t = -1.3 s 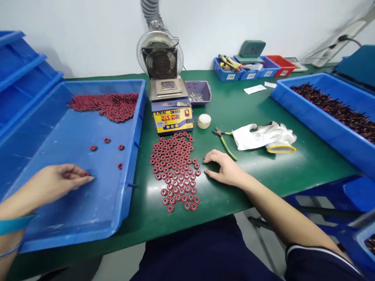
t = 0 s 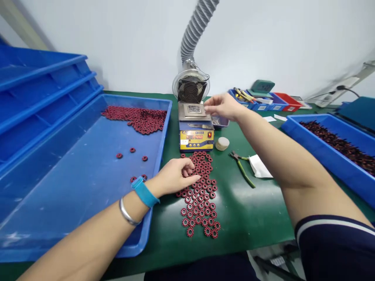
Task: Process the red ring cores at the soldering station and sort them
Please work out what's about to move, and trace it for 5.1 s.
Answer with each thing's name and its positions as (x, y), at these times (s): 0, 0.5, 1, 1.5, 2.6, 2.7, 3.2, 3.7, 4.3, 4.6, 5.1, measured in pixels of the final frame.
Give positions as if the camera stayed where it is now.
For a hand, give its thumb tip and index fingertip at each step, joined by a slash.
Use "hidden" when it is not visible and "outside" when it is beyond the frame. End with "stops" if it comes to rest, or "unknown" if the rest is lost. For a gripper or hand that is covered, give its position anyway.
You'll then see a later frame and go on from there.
red wound ring core: (204, 107) (197, 102) (197, 106) (198, 98) (122, 173) (110, 185) (115, 184) (121, 183) stops
red wound ring core: hidden hidden hidden hidden hidden hidden (224, 181) (201, 177) (205, 175) (211, 137) (200, 97)
left hand: (200, 177)/(194, 174) (199, 181)/(194, 177) (199, 180)/(194, 176) (199, 177)/(194, 175) (125, 175)/(120, 173) (115, 183)/(109, 185) (174, 165)/(164, 158) (210, 190)/(191, 183) (200, 166)/(189, 178) (185, 151)/(177, 164) (196, 169)/(187, 171)
right hand: (203, 111)/(205, 107) (199, 105)/(197, 103) (199, 107)/(197, 105) (198, 100)/(197, 97) (224, 190)/(225, 186) (220, 192)/(220, 187) (221, 185)/(222, 182) (200, 191)/(201, 179) (205, 187)/(206, 178) (210, 141)/(211, 136) (199, 95)/(203, 98)

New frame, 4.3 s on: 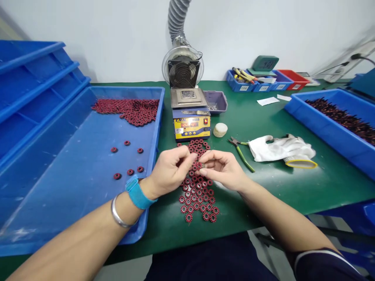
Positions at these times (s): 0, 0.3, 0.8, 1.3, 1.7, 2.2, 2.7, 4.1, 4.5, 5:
red wound ring core: (197, 163) (204, 122) (193, 79) (191, 87) (190, 85) (180, 133) (146, 150) (104, 181) stops
red wound ring core: hidden hidden hidden hidden hidden hidden hidden (200, 164) (210, 144) (198, 81)
left hand: (193, 154)/(182, 167) (176, 139)/(168, 154) (190, 157)/(182, 160) (191, 159)/(184, 162) (191, 160)/(184, 162) (187, 146)/(180, 141) (150, 156)/(145, 152) (198, 154)/(185, 168) (185, 141)/(178, 154) (193, 150)/(184, 157)
right hand: (199, 174)/(201, 166) (203, 126)/(204, 121) (191, 78)/(196, 80) (192, 88)/(195, 79) (191, 87)/(193, 83) (180, 133)/(186, 127) (220, 161)/(219, 157) (201, 175)/(200, 164) (212, 150)/(211, 142) (200, 86)/(200, 82)

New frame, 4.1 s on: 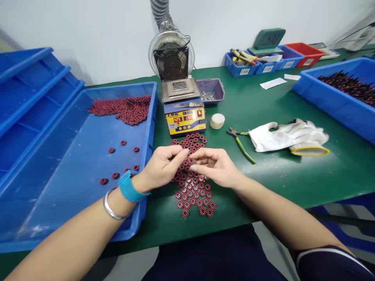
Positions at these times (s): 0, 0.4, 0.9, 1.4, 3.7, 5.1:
red wound ring core: (189, 160) (200, 139) (188, 69) (184, 76) hidden (91, 195)
red wound ring core: hidden hidden hidden hidden (208, 168) (195, 130)
left hand: (187, 150)/(174, 165) (173, 137)/(168, 151) (182, 146)/(175, 154) (184, 151)/(176, 157) (142, 175)/(137, 163) (183, 142)/(178, 152)
right hand: (190, 172)/(190, 160) (199, 144)/(201, 136) (189, 75)/(188, 70) (184, 79)/(182, 76) (205, 175)/(208, 169) (195, 130)/(197, 126)

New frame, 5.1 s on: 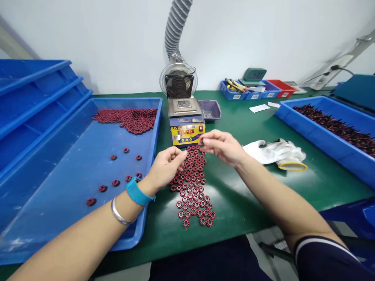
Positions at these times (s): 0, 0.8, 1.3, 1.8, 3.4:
red wound ring core: (201, 142) (172, 121) (168, 130) (170, 126) (181, 94)
left hand: (190, 151)/(183, 160) (162, 135)/(159, 130) (160, 135)/(158, 140) (162, 136)/(159, 142) (184, 166)/(180, 165)
right hand: (202, 142)/(201, 138) (167, 117)/(174, 122) (162, 129)/(168, 132) (162, 124)/(173, 130) (184, 98)/(186, 93)

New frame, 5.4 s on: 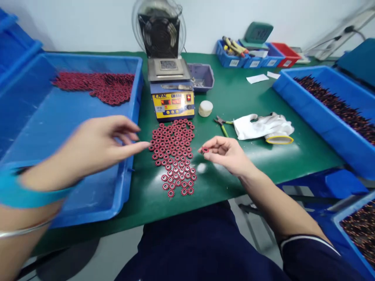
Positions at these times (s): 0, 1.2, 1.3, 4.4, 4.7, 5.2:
red wound ring core: (204, 150) (184, 102) (181, 79) hidden (79, 172) (79, 172)
red wound ring core: hidden hidden hidden (201, 163) (189, 126) (166, 134)
left hand: (143, 143)/(135, 135) (144, 105)/(145, 129) (149, 108)/(148, 129) (117, 168)/(106, 152) (191, 146)/(182, 137) (171, 129)/(156, 144)
right hand: (203, 155)/(204, 149) (173, 100)/(175, 95) (171, 76)/(175, 73) (198, 170)/(202, 167) (184, 132)/(192, 125) (164, 140)/(169, 134)

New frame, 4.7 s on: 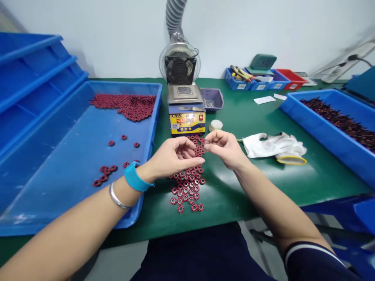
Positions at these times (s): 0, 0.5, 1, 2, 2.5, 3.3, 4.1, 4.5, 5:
red wound ring core: (204, 144) (184, 150) (197, 121) (189, 83) (189, 84) (190, 144) (194, 156) stops
left hand: (205, 162)/(197, 152) (188, 145)/(174, 158) (172, 127)/(169, 145) (186, 147)/(179, 152) (187, 147)/(179, 152) (189, 158)/(184, 134) (194, 156)/(189, 159) (191, 151)/(186, 154) (193, 154)/(190, 154)
right hand: (200, 148)/(206, 143) (182, 156)/(186, 150) (195, 125)/(198, 119) (189, 84)/(190, 82) (191, 85)/(190, 83) (192, 146)/(191, 141) (195, 162)/(196, 154) stops

